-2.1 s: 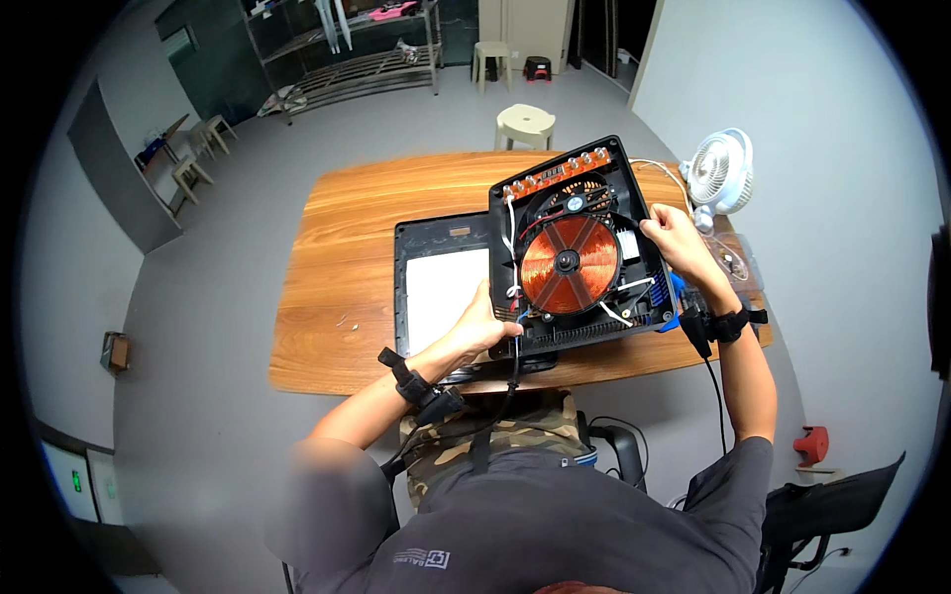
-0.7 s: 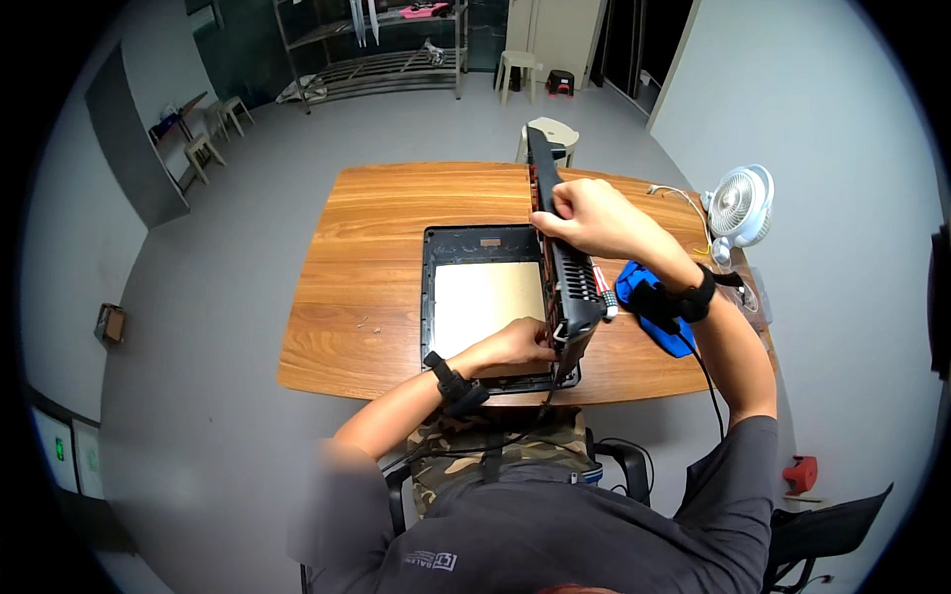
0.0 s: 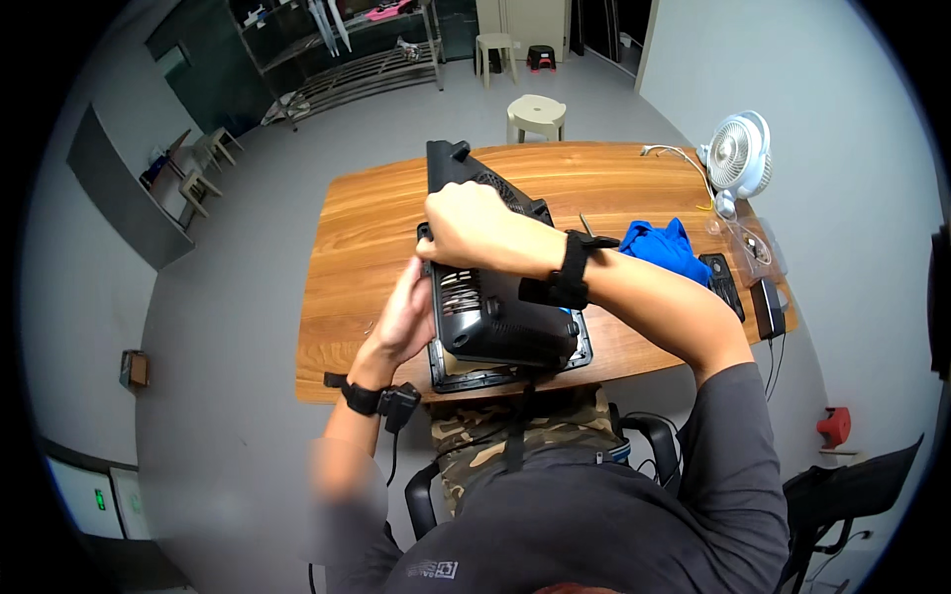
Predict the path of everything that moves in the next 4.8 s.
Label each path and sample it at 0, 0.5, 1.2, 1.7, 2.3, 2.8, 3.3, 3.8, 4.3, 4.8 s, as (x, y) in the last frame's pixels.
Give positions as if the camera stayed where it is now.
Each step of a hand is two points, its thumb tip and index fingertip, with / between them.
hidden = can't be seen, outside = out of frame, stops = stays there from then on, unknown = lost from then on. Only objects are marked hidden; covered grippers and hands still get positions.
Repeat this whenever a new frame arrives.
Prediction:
black induction cooker base housing: (498, 267) (487, 275) (488, 283) (495, 288) stops
left hand: (415, 253)/(463, 256) (420, 288)/(436, 283) (423, 300)/(426, 295) (428, 312)/(431, 303) (441, 316)/(434, 302) (452, 316)/(429, 296) (448, 324)/(429, 296) (441, 331)/(416, 298) stops
right hand: (426, 244)/(454, 227) (515, 236)/(540, 240) (550, 268)/(554, 286) (551, 280)/(559, 280) (556, 285)/(559, 291) (563, 284)/(567, 269) (560, 285)/(564, 288) (548, 288)/(557, 283) (549, 295)/(567, 273) (551, 296)/(562, 282)

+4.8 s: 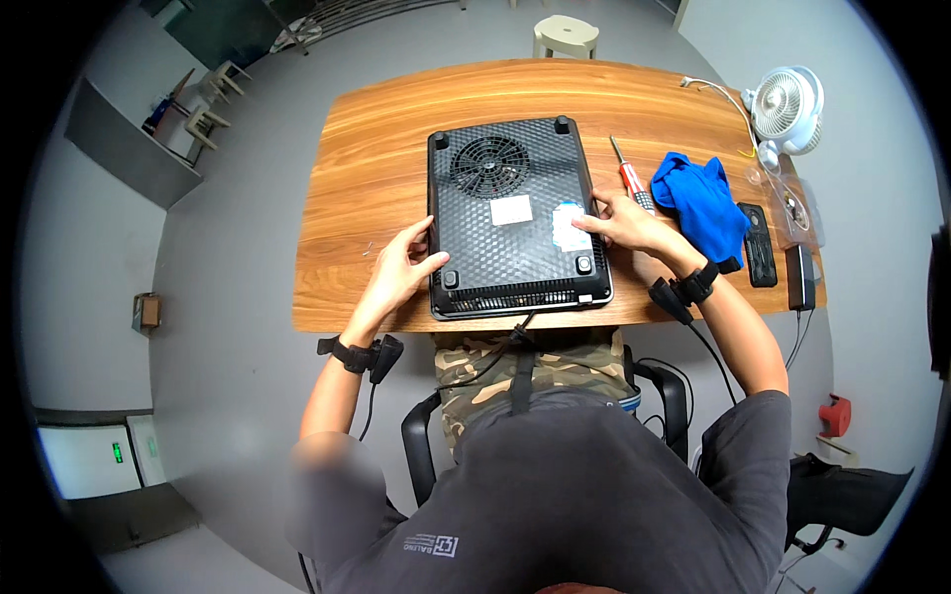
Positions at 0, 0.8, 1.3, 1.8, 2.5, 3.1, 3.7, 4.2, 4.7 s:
black power cord: (519, 333) (556, 335) (579, 336) (585, 337) (585, 337) (592, 335) (582, 335) stops
left hand: (444, 258)/(429, 222) (529, 339)/(530, 319) (569, 354)/(578, 330) (570, 357)/(579, 333) (573, 359)/(586, 329) (567, 347)/(579, 326) (518, 304)/(542, 248) (510, 291)/(526, 236) (469, 280)/(480, 203)
right hand: (572, 224)/(586, 210) (565, 221)/(591, 188) (562, 223)/(585, 201) (560, 226)/(587, 213) (562, 225)/(586, 211) (564, 223)/(583, 206) (562, 227)/(584, 199) (542, 206)/(561, 160) (533, 221)/(553, 165)

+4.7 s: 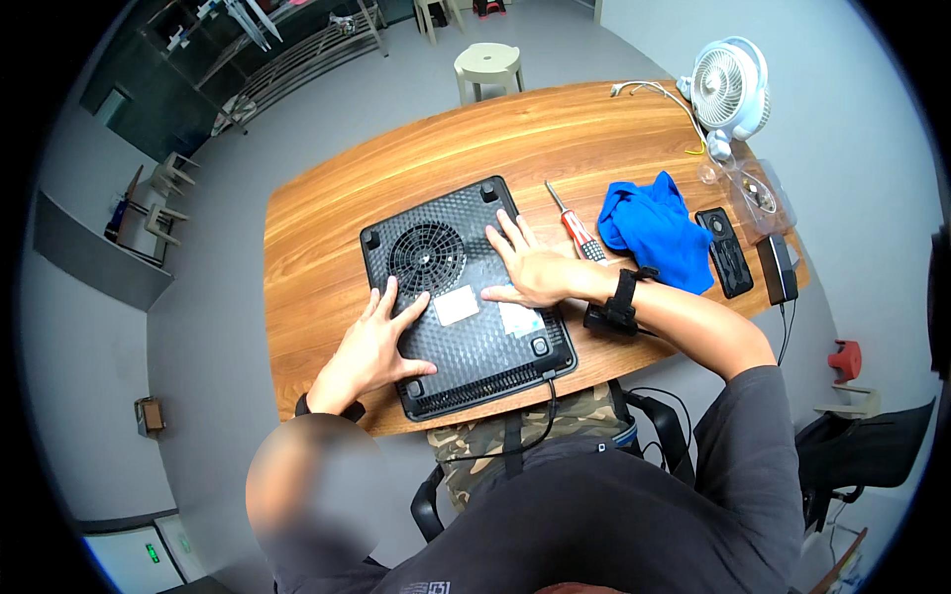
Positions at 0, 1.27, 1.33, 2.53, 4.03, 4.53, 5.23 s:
stars-and-stripes screwdriver: (575, 226) (582, 223) (582, 222) (498, 215) (444, 311) (453, 308) (396, 390)
small metal screw: hidden hidden hidden hidden (376, 316) (373, 332) (378, 422)
left hand: (434, 376)/(426, 296) (369, 338)/(361, 310) (355, 343)/(348, 321) (338, 349)/(339, 338) (370, 320)/(372, 313) (390, 348)/(381, 308) (422, 362)/(417, 305)
right hand: (484, 298)/(493, 229) (586, 246)/(590, 211) (588, 248)/(590, 211) (520, 236)/(520, 209) (476, 315)/(466, 292) (486, 311)/(474, 281) (445, 365)/(414, 347)

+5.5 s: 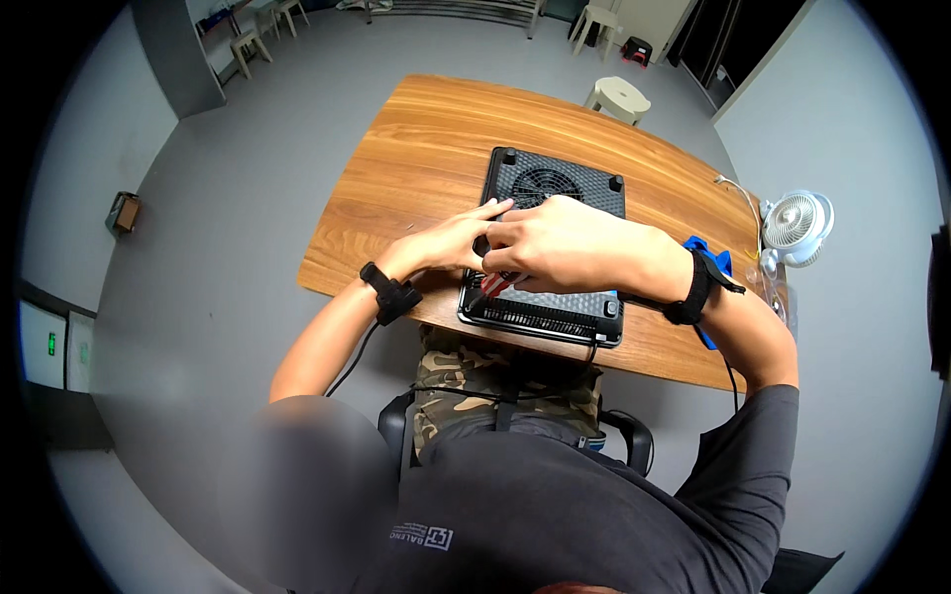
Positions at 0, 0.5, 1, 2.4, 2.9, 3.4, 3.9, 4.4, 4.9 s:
stars-and-stripes screwdriver: (495, 282) (481, 287) (476, 293) hidden hidden hidden hidden hidden hidden
left hand: (500, 276)/(519, 225) (497, 274)/(517, 230) (493, 277)/(521, 226) (471, 288)/(498, 225) (487, 273)/(511, 217) (488, 268)/(512, 215) (488, 268)/(512, 215) (489, 264)/(514, 213) (493, 263)/(517, 213)
right hand: (520, 283)/(500, 264) (495, 280)/(486, 262) (482, 282)/(477, 266) (459, 290)/(443, 253) (472, 284)/(434, 243) (471, 260)/(472, 228) (471, 273)/(466, 250) (459, 274)/(466, 256) (465, 281)/(473, 265)

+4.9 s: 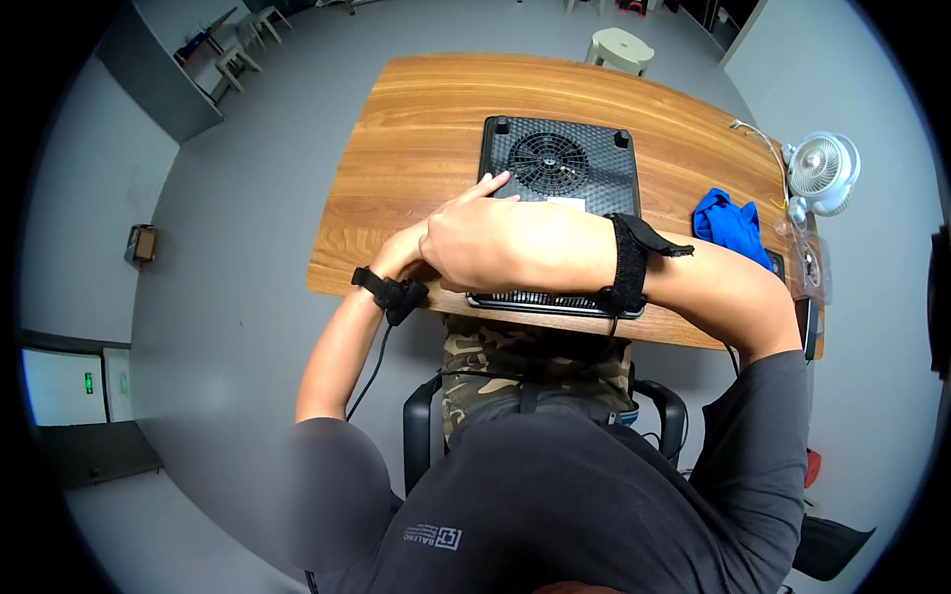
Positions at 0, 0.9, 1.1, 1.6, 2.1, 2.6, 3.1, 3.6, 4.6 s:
stars-and-stripes screwdriver: hidden hidden hidden hidden hidden hidden (443, 256) (489, 201) (512, 200)
left hand: (494, 242)/(513, 185) (492, 246)/(517, 202) (490, 243)/(513, 200) (492, 235)/(509, 184) (488, 246)/(508, 185) (489, 234)/(499, 178) (471, 235)/(481, 206) (391, 216)/(392, 203) (414, 234)/(416, 222)
right hand: (459, 269)/(467, 250) (462, 268)/(474, 254) (464, 270)/(476, 256) (464, 267)/(476, 257) (466, 263)/(480, 256) (469, 253)/(483, 250) (443, 247)/(471, 220) (491, 189)/(519, 168) (517, 187)/(543, 174)

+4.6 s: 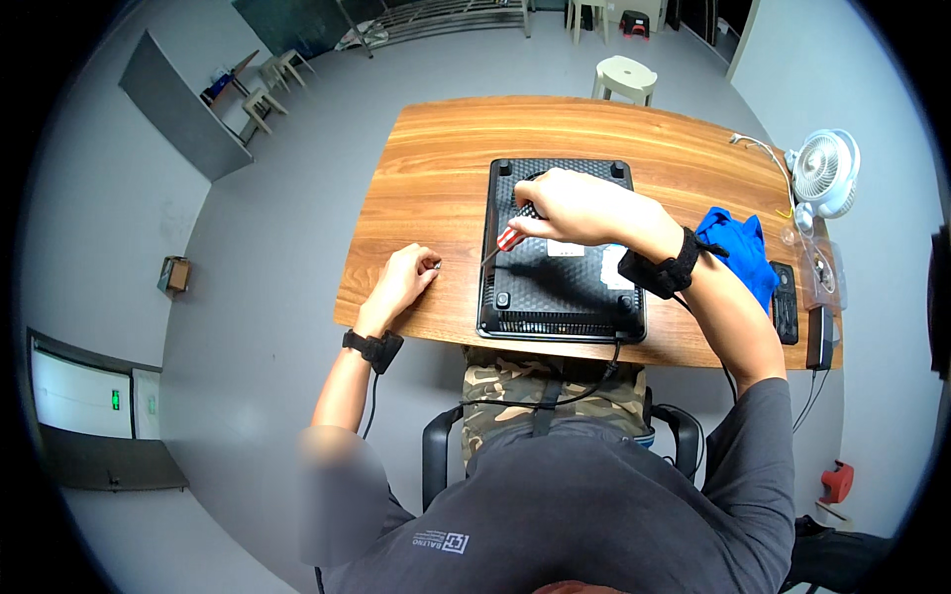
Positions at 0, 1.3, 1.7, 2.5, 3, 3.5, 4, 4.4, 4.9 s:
stars-and-stripes screwdriver: (511, 238) (515, 240) (522, 239) (503, 257) (506, 250) (517, 242) (570, 232) (691, 246) (715, 311)
small metal screw: (437, 266) (441, 267) (456, 279) (471, 293) (474, 287) (472, 279) (502, 270) (607, 266) (655, 322)
left hand: (433, 271)/(435, 260) (437, 269)/(436, 268) (452, 284)/(458, 278) (462, 293)/(462, 291) (465, 289)/(469, 283) (465, 284)/(468, 278) (507, 291)/(512, 257) (571, 297)/(589, 266) (613, 309)/(634, 272)
right hand: (514, 225)/(539, 212) (521, 227)/(544, 213) (530, 227)/(551, 211) (515, 246)/(531, 227) (519, 237)/(528, 220) (534, 224)/(544, 218) (597, 213)/(599, 208) (719, 235)/(719, 231) (739, 318)/(743, 291)

